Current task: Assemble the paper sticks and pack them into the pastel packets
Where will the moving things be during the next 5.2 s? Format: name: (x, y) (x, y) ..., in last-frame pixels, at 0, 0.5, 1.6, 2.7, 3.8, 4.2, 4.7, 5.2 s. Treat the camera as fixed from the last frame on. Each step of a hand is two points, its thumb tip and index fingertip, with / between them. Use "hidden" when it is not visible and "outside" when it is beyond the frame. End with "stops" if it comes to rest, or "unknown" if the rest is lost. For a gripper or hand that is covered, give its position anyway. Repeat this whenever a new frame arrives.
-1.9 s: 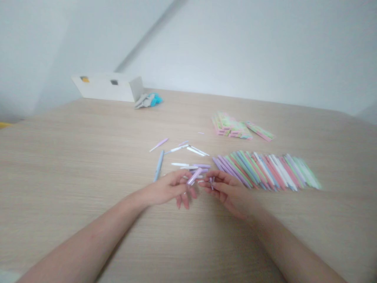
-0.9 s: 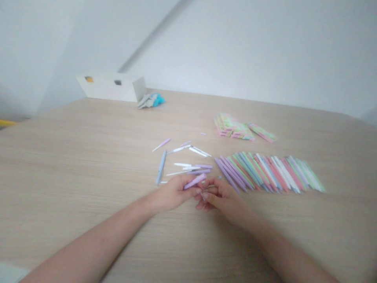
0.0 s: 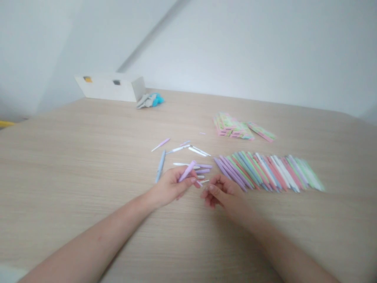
purple pen barrel: (187, 171) (187, 171) (187, 173) (190, 177) (189, 176) (190, 178) (191, 180) (192, 182)
small lilac pen insert: (199, 183) (201, 182) (201, 184) (201, 188) (202, 187) (201, 191) stops
left hand: (198, 178)/(196, 179) (198, 178)/(195, 180) (198, 180)/(194, 181) (199, 186)/(199, 188) (200, 187)/(199, 186) (201, 189)/(200, 188) (201, 189)/(200, 192) (203, 194)/(202, 193)
right hand: (207, 184)/(211, 188) (207, 184)/(201, 188) (208, 182)/(204, 190) (204, 190)/(202, 197) (207, 190)/(204, 191) (203, 192)/(206, 204) (202, 194)/(207, 206) (202, 195)/(200, 198)

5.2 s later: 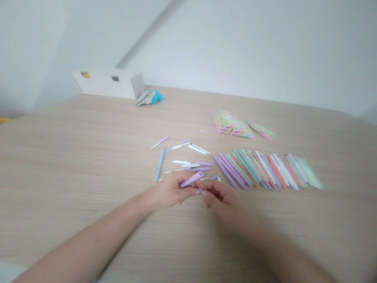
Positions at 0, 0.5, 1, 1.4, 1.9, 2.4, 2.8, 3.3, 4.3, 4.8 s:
purple pen barrel: (191, 179) (183, 165) (180, 161) (184, 164) (186, 168) (189, 174) (190, 175) (189, 174) (175, 156) (186, 168)
small lilac pen insert: (200, 191) (197, 178) (194, 173) (197, 178) (196, 186) (196, 193) (196, 195) (197, 194) hidden hidden
left hand: (202, 192)/(201, 190) (196, 175)/(193, 175) (192, 169)/(191, 171) (195, 173)/(195, 176) (198, 179)/(197, 181) (202, 187)/(203, 182) (202, 189)/(202, 185) (203, 190)/(202, 185) (189, 163)/(186, 164) (197, 175)/(193, 177)
right hand: (202, 192)/(200, 195) (212, 191)/(209, 187) (209, 183)/(208, 183) (205, 198)/(204, 199) (208, 196)/(207, 189) (211, 191)/(207, 184) (208, 195)/(208, 193) (211, 196)/(209, 187) (213, 186)/(207, 184) (209, 190)/(200, 188)

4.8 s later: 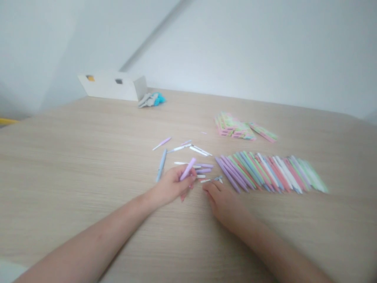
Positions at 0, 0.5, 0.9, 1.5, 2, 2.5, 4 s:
purple pen barrel: (188, 169) (194, 179) (191, 173) (193, 176) (195, 181) (191, 174) (211, 212)
left hand: (198, 177)/(195, 179) (198, 189)/(197, 190) (196, 183)/(195, 184) (199, 187)/(199, 187) (202, 191)/(201, 193) (199, 186)/(196, 188) (198, 215)/(199, 213)
right hand: (211, 192)/(201, 190) (209, 190)/(203, 189) (210, 189)/(204, 188) (206, 187)/(204, 186) (204, 191)/(200, 188) (221, 174)/(217, 173) (205, 167)/(201, 165)

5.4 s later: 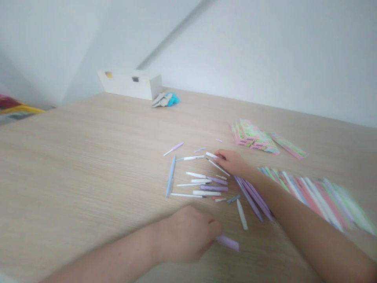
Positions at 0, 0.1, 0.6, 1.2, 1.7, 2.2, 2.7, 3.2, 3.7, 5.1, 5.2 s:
purple tapered pen barrel: (177, 146) (177, 146) (177, 146) (177, 146) (177, 146) (177, 146) (177, 146) (177, 146) (177, 146) (196, 151) (199, 154)
white pen refill: (168, 153) (168, 153) (168, 153) (168, 153) (168, 153) (168, 153) (168, 153) (168, 153) (168, 152) (184, 145) (186, 145)
white pen part: (194, 158) (194, 158) (194, 158) (200, 165) (202, 168) stops
white pen part: (213, 156) (214, 155) (210, 156) hidden hidden hidden (218, 164) stops
small purple pen clip: (199, 150) (199, 150) (199, 150) (199, 150) (200, 149) (201, 158) stops
right hand: (216, 158)/(213, 159) (217, 157)/(215, 158) (210, 156)/(203, 151) (204, 166)/(200, 165) (204, 151)/(199, 146) (201, 158)/(199, 159) (219, 146)/(214, 140) (209, 156)/(203, 156) (189, 148)/(181, 142) (200, 152)/(199, 157) (200, 152)/(200, 158)

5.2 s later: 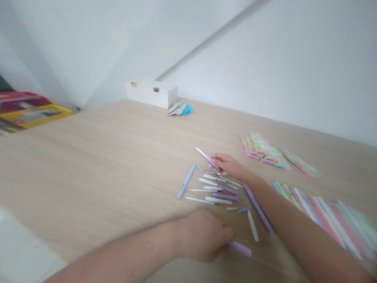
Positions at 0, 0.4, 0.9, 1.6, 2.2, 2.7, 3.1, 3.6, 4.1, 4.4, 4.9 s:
purple pen barrel: (240, 248) (210, 179) (211, 181) (202, 174) (203, 175) (202, 175) (207, 182) (215, 197) (210, 182) (189, 162) (190, 168)
purple tapered pen barrel: (212, 163) (229, 179) (240, 201) (274, 208) (256, 220) (254, 219) (251, 220) (242, 222) (239, 234) (239, 234) (236, 232)
white pen refill: (201, 153) (210, 164) (217, 174) (227, 188) (225, 189) (223, 188) (226, 200) (225, 206) (223, 213) stops
left hand: (224, 249)/(223, 244) (217, 185)/(217, 189) (226, 192)/(221, 193) (216, 182)/(208, 184) (215, 183)/(208, 186) (212, 182)/(207, 186) (215, 190)/(213, 193) (215, 206)/(220, 203) (209, 190)/(211, 193) (189, 168)/(186, 171) (191, 174)/(185, 179)
right hand: (213, 161)/(212, 166) (228, 176)/(228, 181) (244, 205)/(240, 201) (269, 204)/(264, 207) (246, 214)/(242, 204) (244, 214)/(246, 203) (239, 216)/(239, 215) (237, 222)/(231, 217) (241, 212)/(233, 207) (239, 214)/(230, 206) (224, 229)/(226, 221)

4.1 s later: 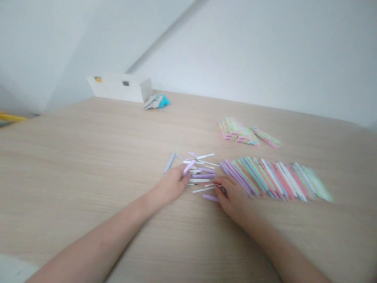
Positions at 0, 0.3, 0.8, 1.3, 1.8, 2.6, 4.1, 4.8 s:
purple pen barrel: (189, 167) (168, 152) (170, 157) (185, 162) (192, 169) (191, 169) (187, 169) hidden
light blue pen: (169, 164) (169, 164) (169, 171) (189, 177) (198, 184) (205, 176) (203, 176) (205, 182)
left hand: (189, 174)/(191, 176) (169, 157)/(167, 161) (172, 162)/(166, 168) (195, 165)/(190, 175) (201, 173)/(199, 180) (206, 178)/(201, 177) (182, 171)/(185, 167) (194, 177)/(203, 170)
right hand: (218, 187)/(212, 184) (217, 188)/(209, 183) (205, 204)/(206, 197) (208, 199)/(207, 194) (200, 215)/(194, 203) (207, 209)/(203, 207) (210, 203)/(208, 200) (209, 210)/(208, 199)

